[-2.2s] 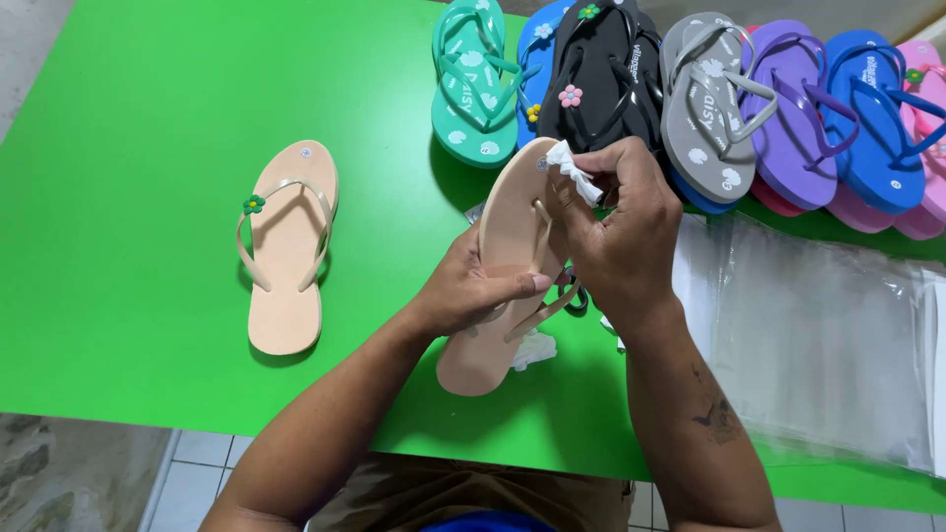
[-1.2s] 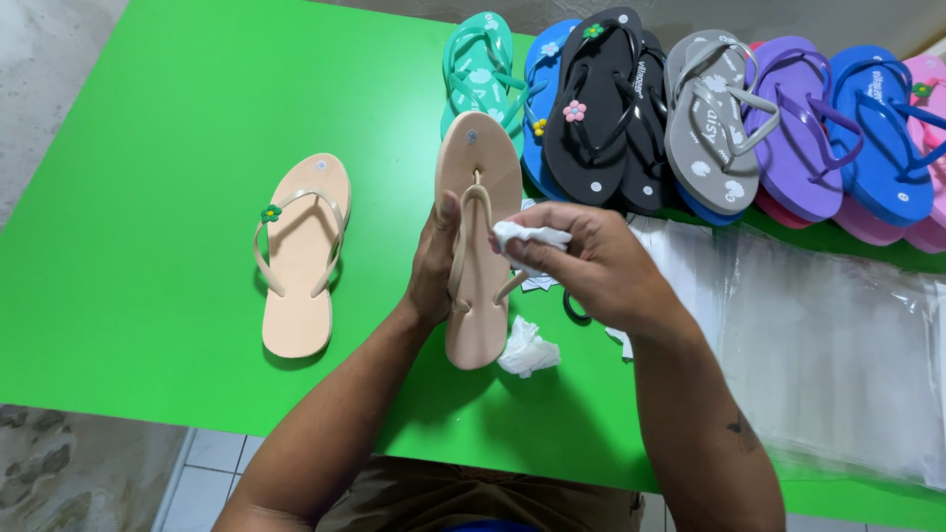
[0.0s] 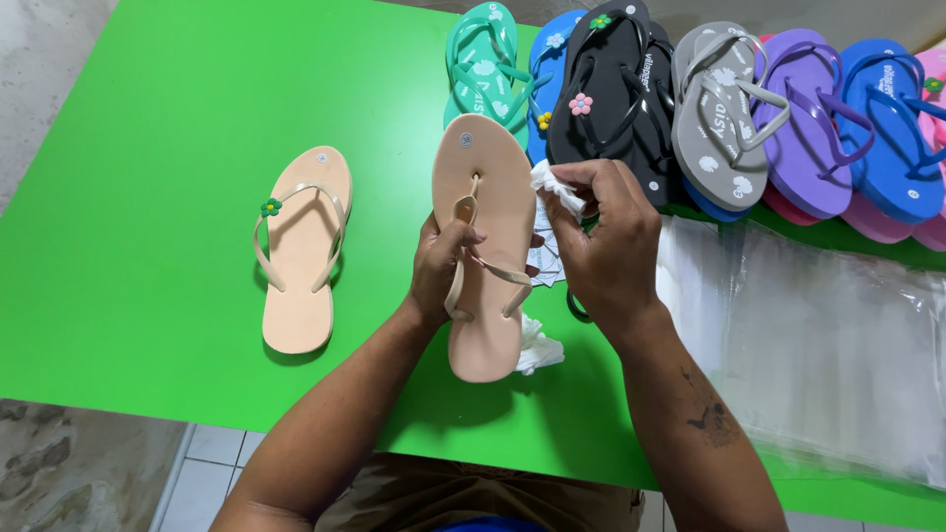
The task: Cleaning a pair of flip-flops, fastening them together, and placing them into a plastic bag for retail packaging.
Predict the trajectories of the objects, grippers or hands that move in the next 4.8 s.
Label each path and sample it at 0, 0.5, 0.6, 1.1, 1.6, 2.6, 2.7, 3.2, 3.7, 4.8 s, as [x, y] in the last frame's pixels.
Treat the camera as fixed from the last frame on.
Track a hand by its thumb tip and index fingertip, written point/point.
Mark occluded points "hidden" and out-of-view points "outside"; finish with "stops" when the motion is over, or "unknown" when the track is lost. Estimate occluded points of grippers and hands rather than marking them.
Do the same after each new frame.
beige flip-flop with pink flower: [485, 248] [483, 249] [487, 253] [514, 273] [483, 248] [459, 215] [466, 219] [473, 233] [460, 221] [450, 193]
crumpled white tissue: [557, 189] [525, 224] [531, 218] [584, 172] [522, 240] [474, 247] [470, 245] [506, 208] [497, 218] [491, 217]
left hand: [478, 235]/[473, 211] [474, 237]/[474, 214] [474, 240]/[469, 225] [542, 276]/[542, 253] [482, 230]/[479, 216] [413, 197]/[474, 175] [419, 203]/[480, 181] [431, 226]/[486, 186] [407, 215]/[449, 174] [408, 194]/[458, 159]
right hand: [545, 186]/[557, 177] [520, 222]/[518, 212] [526, 216]/[523, 207] [582, 164]/[581, 161] [516, 242]/[512, 230] [464, 243]/[465, 228] [463, 241]/[462, 226] [501, 207]/[505, 207] [486, 215]/[492, 210] [487, 218]/[488, 206]

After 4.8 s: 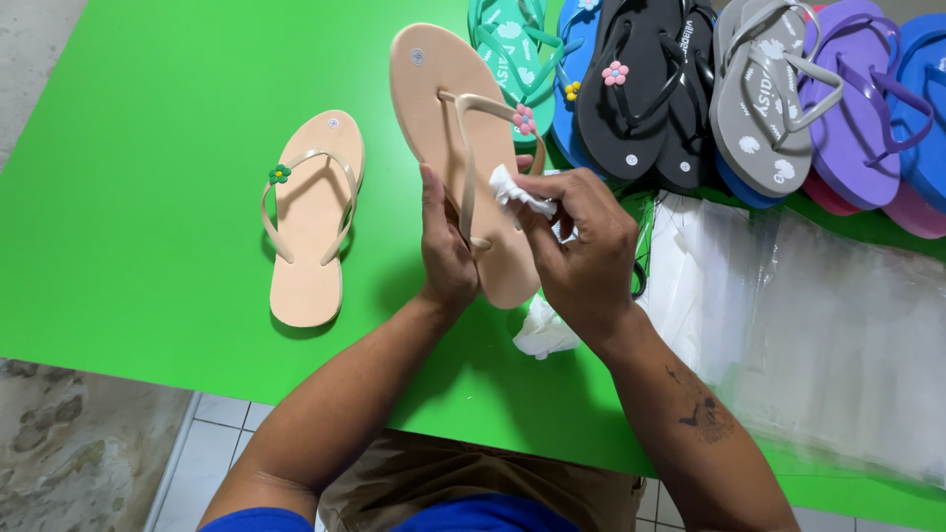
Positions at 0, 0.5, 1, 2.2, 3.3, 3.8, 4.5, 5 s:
beige flip-flop with pink flower: [473, 166] [469, 148] [420, 141] [387, 136] [529, 189] [570, 234] [556, 236] [560, 251]
crumpled white tissue: [519, 194] [502, 203] [495, 211] [492, 214] [604, 225] [697, 192] [687, 194] [717, 195]
left hand: [429, 165]/[483, 128] [432, 162]/[487, 139] [387, 169]/[447, 133] [366, 169]/[440, 137] [558, 208]/[533, 172] [569, 278]/[586, 225] [544, 231]/[566, 257] [576, 242]/[572, 251]
right hand: [514, 194]/[516, 181] [498, 201]/[498, 185] [485, 214]/[493, 202] [487, 215]/[486, 204] [584, 225]/[593, 214] [691, 197]/[698, 188] [681, 189]/[686, 183] [708, 197]/[721, 185]

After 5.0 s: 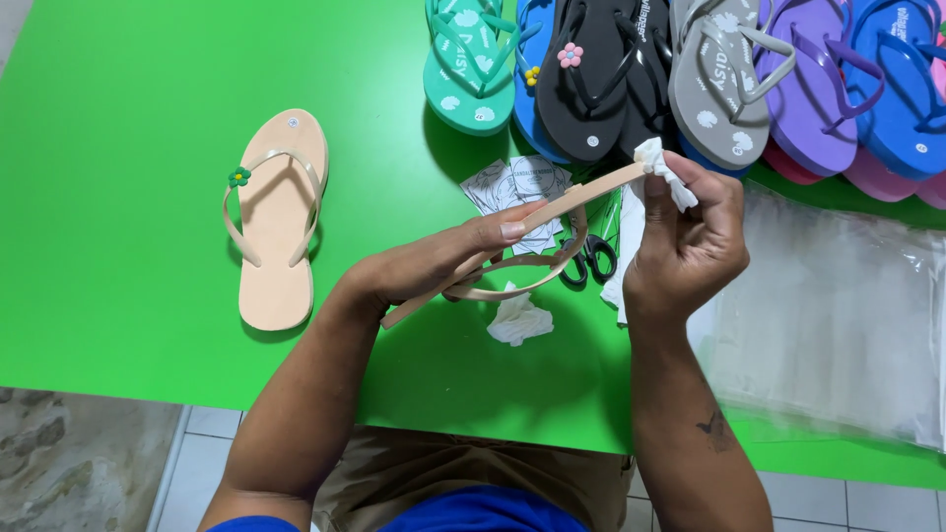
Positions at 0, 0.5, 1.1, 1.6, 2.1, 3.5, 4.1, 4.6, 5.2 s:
beige flip-flop with pink flower: [517, 236] [509, 213] [504, 180] [415, 134] [402, 131] [464, 193] [397, 253] [423, 264] [430, 256]
beige flip-flop with green flower: [279, 219] [279, 219] [279, 219] [279, 219] [279, 219] [279, 219] [291, 230] [330, 275] [344, 270]
crumpled white tissue: [665, 170] [588, 200] [464, 279] [492, 269] [549, 223] [588, 300] stops
left hand: [528, 226]/[533, 237] [498, 206]/[517, 153] [504, 185]/[497, 126] [416, 145]/[446, 147] [384, 129]/[432, 113] [421, 187]/[443, 194] [306, 272]/[225, 218] [356, 312]/[277, 265] [370, 320]/[293, 260]
right hand: [657, 172]/[671, 160] [578, 200]/[588, 184] [472, 283]/[443, 267] [492, 276]/[488, 261] [537, 231]/[544, 223] [529, 367]/[574, 312] [442, 302]/[449, 266] [422, 337]/[466, 283] [439, 315]/[474, 276]

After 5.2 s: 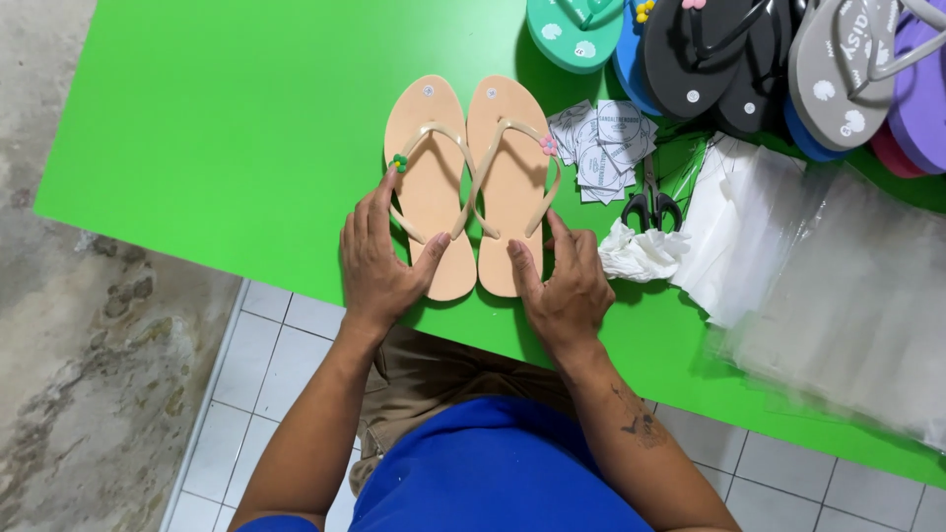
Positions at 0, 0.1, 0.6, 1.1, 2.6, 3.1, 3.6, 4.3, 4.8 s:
beige flip-flop with pink flower: [511, 186] [508, 183] [507, 164] [521, 170] [545, 173] stops
beige flip-flop with green flower: [430, 188] [431, 188] [432, 173] [441, 172] [464, 175] stops
right hand: [512, 244]/[550, 213] [519, 241]/[550, 212] [519, 231]/[544, 206] [527, 238]/[555, 210] [668, 167]/[659, 167] [673, 164]/[674, 159] [726, 145]/[724, 137] [684, 177]/[689, 157] [687, 161]/[689, 171]

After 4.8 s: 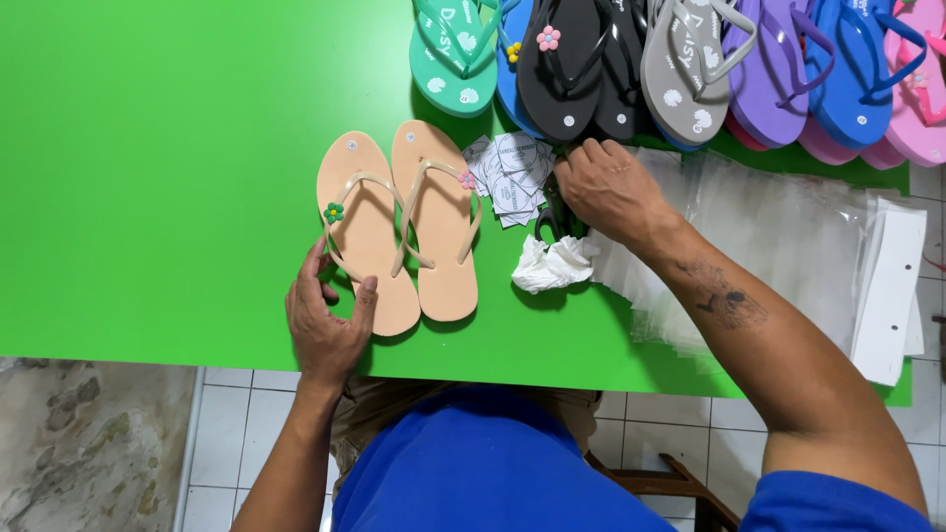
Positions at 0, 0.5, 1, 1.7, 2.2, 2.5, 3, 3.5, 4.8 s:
beige flip-flop with green flower: [367, 232] [367, 232] [367, 232] [367, 232] [367, 232] [367, 232] [367, 232] [386, 232] [417, 210]
thin black string fastener: hidden hidden hidden [588, 181] [520, 309] [495, 332] [472, 293] [502, 271] [526, 293]
left hand: [376, 280]/[319, 242] [405, 286]/[342, 236] [388, 283]/[331, 240] [390, 283]/[333, 240] [477, 322]/[465, 289] [485, 297]/[487, 293] [478, 279]/[478, 279] [447, 252]/[407, 215] [461, 257]/[458, 240]
right hand: [579, 174]/[582, 183] [607, 153]/[612, 152] [562, 195]/[572, 194] [604, 166]/[599, 179] [531, 318]/[529, 315] [518, 355]/[521, 356] [479, 320]/[472, 303] [536, 286]/[533, 280] [530, 310]/[531, 295]

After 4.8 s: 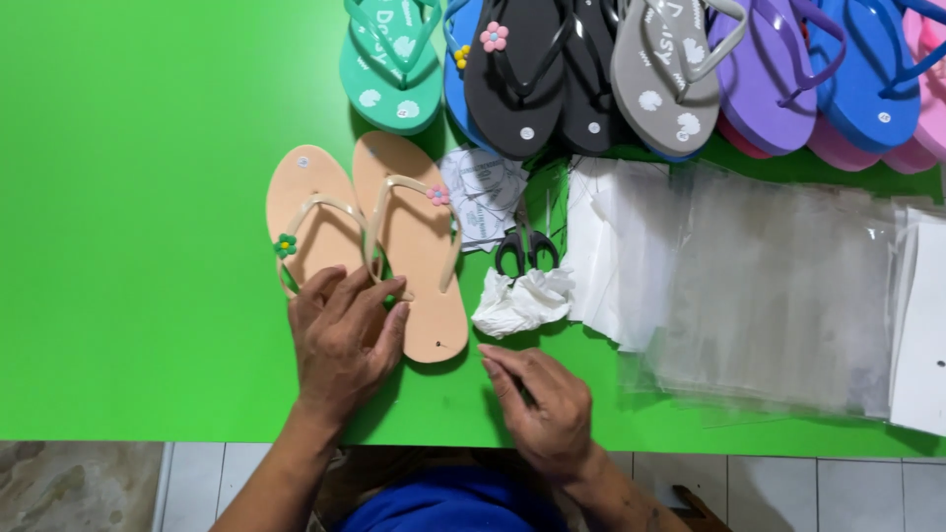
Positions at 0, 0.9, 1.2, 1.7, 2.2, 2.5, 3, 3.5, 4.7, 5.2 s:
beige flip-flop with green flower: [328, 254] [290, 281] [308, 272] stops
thin black string fastener: [477, 347] [392, 247] [381, 255] [386, 246] [394, 239] [408, 239] stops
left hand: [404, 303]/[399, 282] [347, 277]/[341, 230] [369, 255]/[353, 230] [353, 261]/[350, 262] [397, 223]/[390, 221] [406, 234]/[391, 186] [398, 219]/[395, 202] [401, 225]/[399, 207] [398, 220]/[399, 217] [399, 223]/[401, 222]
right hand: [484, 369]/[484, 351] [405, 245]/[396, 246] [396, 251]/[390, 249] [403, 243]/[402, 243] [406, 242]/[423, 247] [415, 229]/[427, 225] [419, 226]/[426, 216] [414, 228]/[419, 223] [411, 223]/[414, 225] [412, 221]/[411, 226]

